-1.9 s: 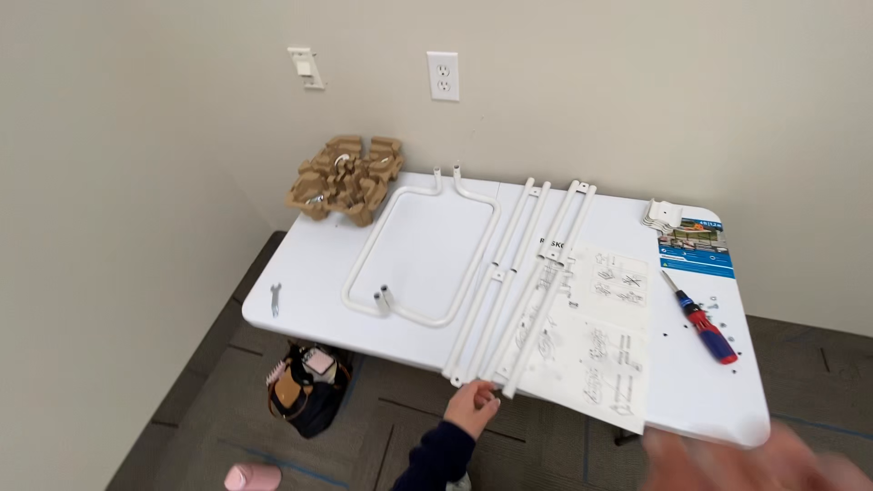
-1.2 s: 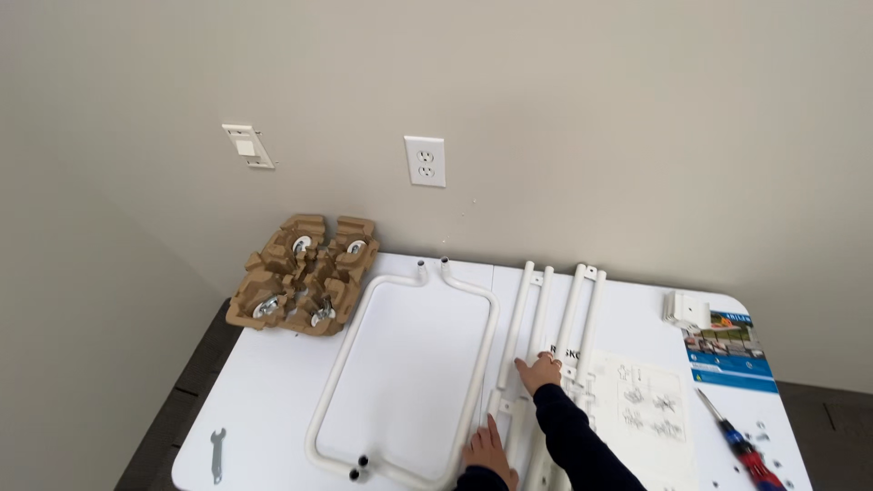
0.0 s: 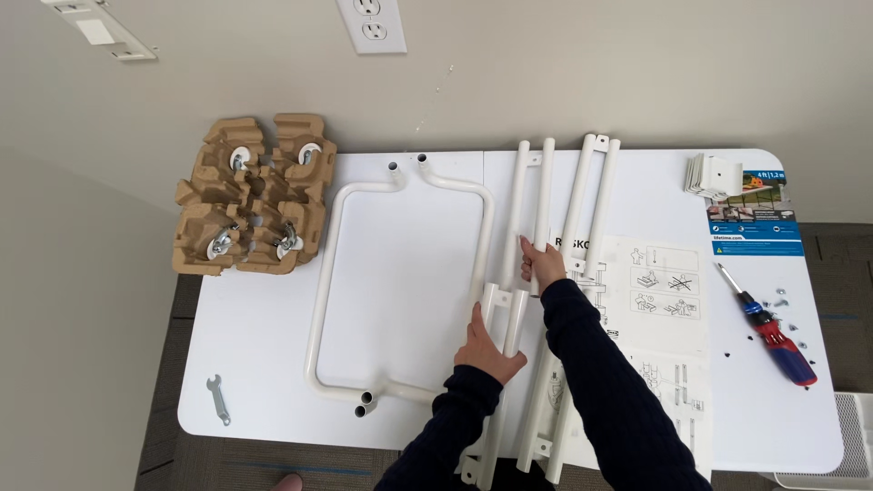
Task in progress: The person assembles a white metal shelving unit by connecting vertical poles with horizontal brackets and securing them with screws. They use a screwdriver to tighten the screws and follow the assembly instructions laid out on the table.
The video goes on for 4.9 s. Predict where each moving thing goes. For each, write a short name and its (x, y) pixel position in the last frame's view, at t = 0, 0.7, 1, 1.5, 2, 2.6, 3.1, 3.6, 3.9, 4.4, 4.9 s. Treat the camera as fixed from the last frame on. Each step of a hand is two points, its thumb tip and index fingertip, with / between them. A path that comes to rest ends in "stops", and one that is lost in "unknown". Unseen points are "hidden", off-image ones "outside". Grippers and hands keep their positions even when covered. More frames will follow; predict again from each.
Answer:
white double-tube pole section with tapered ends: (528, 213) (762, 199) outside outside outside hidden outside outside outside outside outside
white double-tube pole section with two brackets: (491, 382) (543, 443) (562, 468) (567, 453) (561, 472) outside (466, 481) outside outside outside outside
left hand: (517, 361)/(478, 306) (571, 399)/(509, 312) (593, 402)/(535, 319) (600, 397)/(533, 317) (597, 408)/(530, 335) (610, 421)/(533, 346) (476, 393)/(487, 308) outside/(224, 387) outside/(231, 361) (398, 383)/(398, 362) (401, 387)/(398, 365)
right hand: (518, 235)/(526, 250) (611, 246)/(658, 257) (644, 275)/(707, 284) (643, 331)/(720, 343) (630, 368)/(707, 390) outside unknown

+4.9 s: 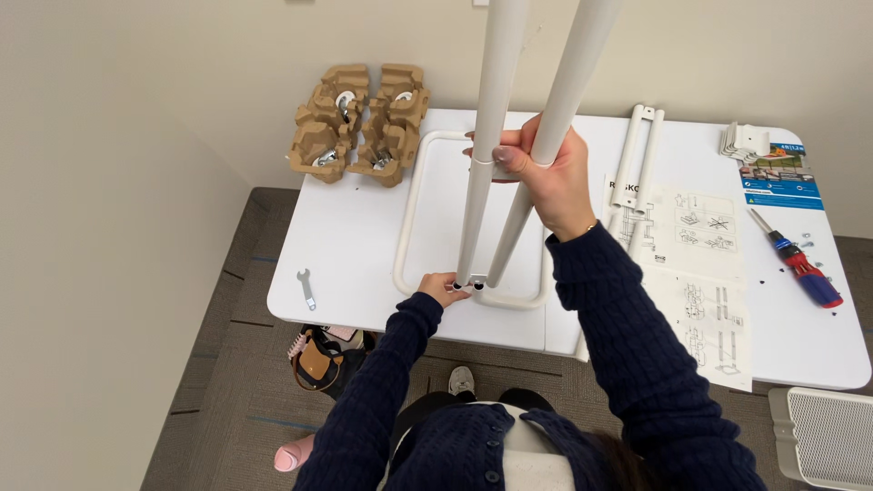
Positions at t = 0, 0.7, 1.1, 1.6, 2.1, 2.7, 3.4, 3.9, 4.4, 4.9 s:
white double-tube pole section with tapered ends: (540, 55) (511, 68) (489, 85) (469, 94) (463, 85) (454, 79) (444, 86) (453, 74) (421, 82) (351, 96)
white double-tube pole section with two brackets: (492, 229) (473, 242) (466, 244) (458, 253) (450, 257) (456, 254) (458, 254) (456, 255) (464, 259) (481, 232)
left hand: (470, 297)/(467, 279) (464, 294)/(461, 271) (470, 274)/(467, 260) (467, 261)/(461, 241) (444, 150)/(442, 163) (435, 176)/(444, 189) (421, 187)/(445, 193) (431, 195)/(447, 199) (490, 205)/(411, 183) (475, 194)/(409, 173)
right hand: (486, 145)/(516, 149) (459, 183)/(485, 182) (447, 186)/(473, 187) (444, 200)/(464, 198) (438, 207)/(458, 206) (440, 219)/(453, 209) (442, 236)/(452, 209) (463, 217)/(460, 209) (464, 249)/(469, 228) (518, 235)/(503, 218)

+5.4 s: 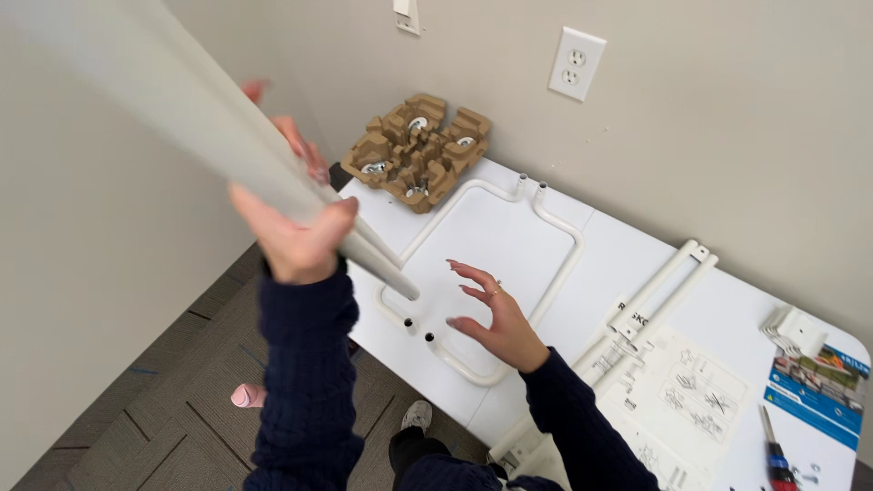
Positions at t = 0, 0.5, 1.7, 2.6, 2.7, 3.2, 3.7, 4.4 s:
white double-tube pole section with tapered ends: (150, 95) (479, 75) (698, 176) (727, 228) (732, 229) (765, 231) (787, 246) (786, 243)
white double-tube pole section with two brackets: (368, 252) (521, 336) (615, 416) (623, 443) (624, 443) (636, 448) (639, 460) (641, 460)
small black screw: hidden hidden hidden hidden hidden (753, 395) (715, 392) (682, 363)
left hand: (345, 205)/(261, 102) (460, 196)/(531, 156) (629, 258)/(699, 253) (653, 300)/(717, 327) (658, 296)/(722, 325) (681, 302)/(748, 330) (691, 311)/(762, 342) (693, 311)/(769, 342)
right hand: (448, 321)/(453, 269) (520, 329)/(527, 336) (727, 489)/outside (719, 470)/(729, 487) (721, 470)/(730, 486) (768, 410)/(768, 408) (717, 394)/(723, 398) (688, 367)/(686, 370)

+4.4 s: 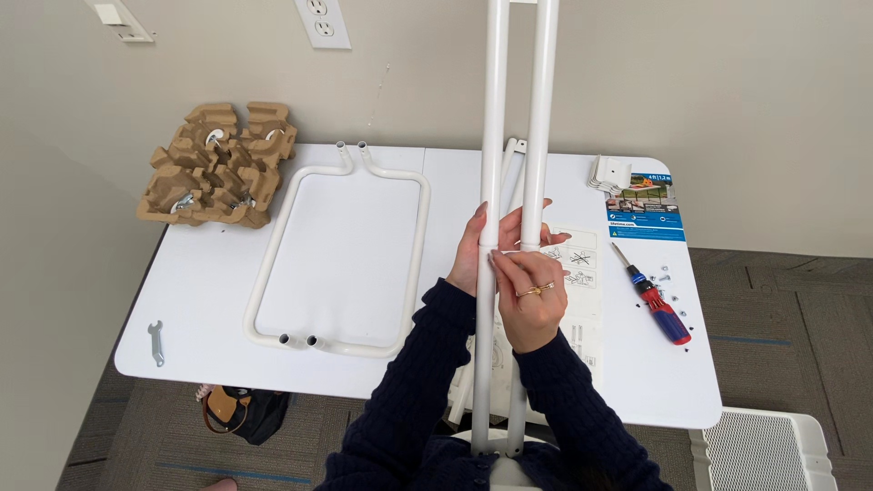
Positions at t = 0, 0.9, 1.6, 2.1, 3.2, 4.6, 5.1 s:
white double-tube pole section with tapered ends: (517, 112) (524, 115) (526, 117) (520, 113) (511, 123) (550, 147) (593, 175)
white double-tube pole section with two brackets: (502, 352) (503, 354) (506, 355) (506, 352) (504, 351) (523, 349) (553, 373)
red and blue screwdriver: (653, 299) (653, 299) (653, 299) (653, 299) (653, 299) (648, 293) (720, 278)
small black screw: (491, 254) (495, 259) hidden hidden (490, 249) (514, 253) (548, 272)
left hand: (480, 205)/(550, 200) (492, 205)/(553, 201) (491, 204)/(555, 202) (483, 202)/(549, 199) (480, 197)/(539, 199) (510, 215)/(539, 214) (548, 233)/(571, 240)
right hand: (498, 254)/(495, 258) (497, 262)/(496, 261) (495, 270)/(496, 257) (487, 266)/(494, 247) (515, 247)/(531, 222) (650, 324)/(671, 310) (732, 312)/(750, 304)

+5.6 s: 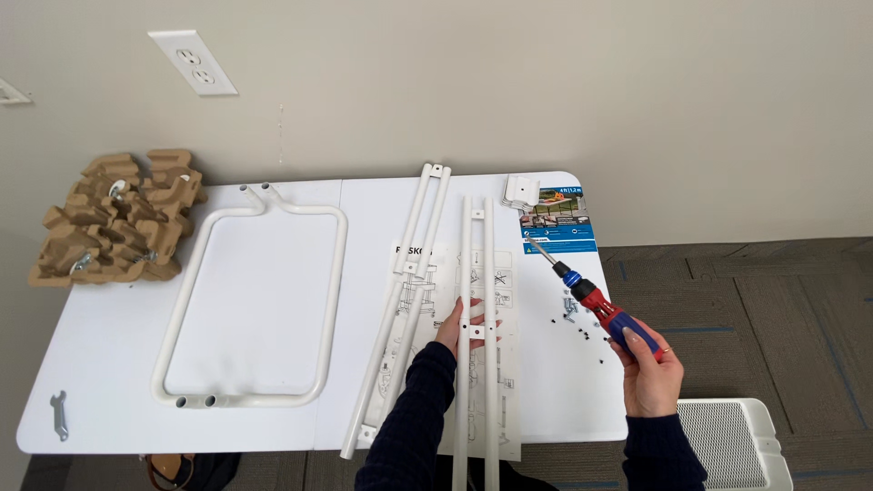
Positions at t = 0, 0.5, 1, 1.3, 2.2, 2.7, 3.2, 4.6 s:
red and blue screwdriver: (597, 303) (593, 310) (569, 319) (549, 321) (507, 324) (501, 319) (490, 317) (463, 294)
left hand: (462, 294)/(480, 302) (458, 310)/(479, 323) (473, 350)/(457, 322) (478, 344)/(460, 327) (480, 346)/(465, 320) (479, 344)/(465, 319) (477, 343)/(465, 318) (476, 311)/(459, 297)
right hand: (627, 335)/(634, 326) (627, 333)/(632, 325) (594, 333)/(611, 316) (563, 318)/(576, 298) (517, 313)/(521, 294) (508, 311)/(511, 293) (497, 315)/(498, 297) (456, 311)/(459, 279)

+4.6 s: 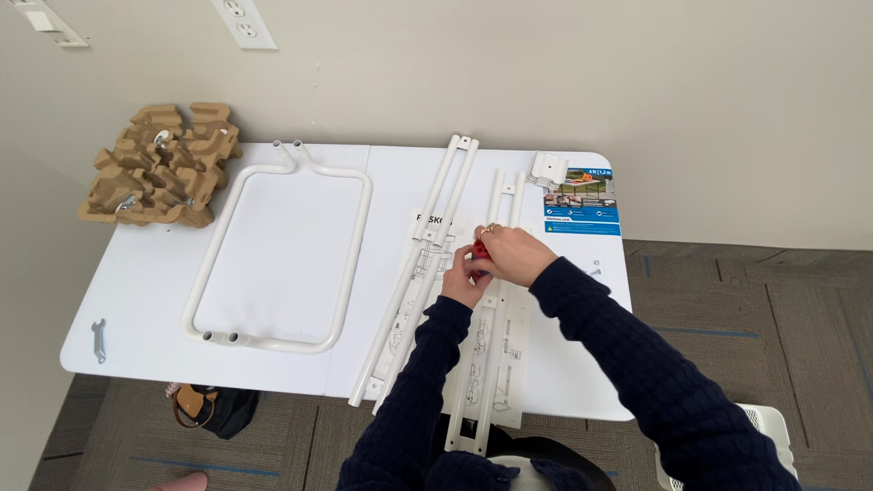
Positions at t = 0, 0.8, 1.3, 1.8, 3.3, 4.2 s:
red and blue screwdriver: (482, 251) (479, 253) (477, 254) (472, 260) (477, 260) (580, 384)
left hand: (493, 274)/(477, 259) (487, 278)/(482, 267) (493, 278)/(484, 265) (483, 276)/(476, 263) (492, 280)/(485, 266) (557, 302)/(554, 290)
right hand: (473, 267)/(478, 237) (463, 265)/(474, 238) (472, 264)/(483, 240) (469, 280)/(479, 252) (468, 277)/(481, 256) (599, 410)/(587, 387)

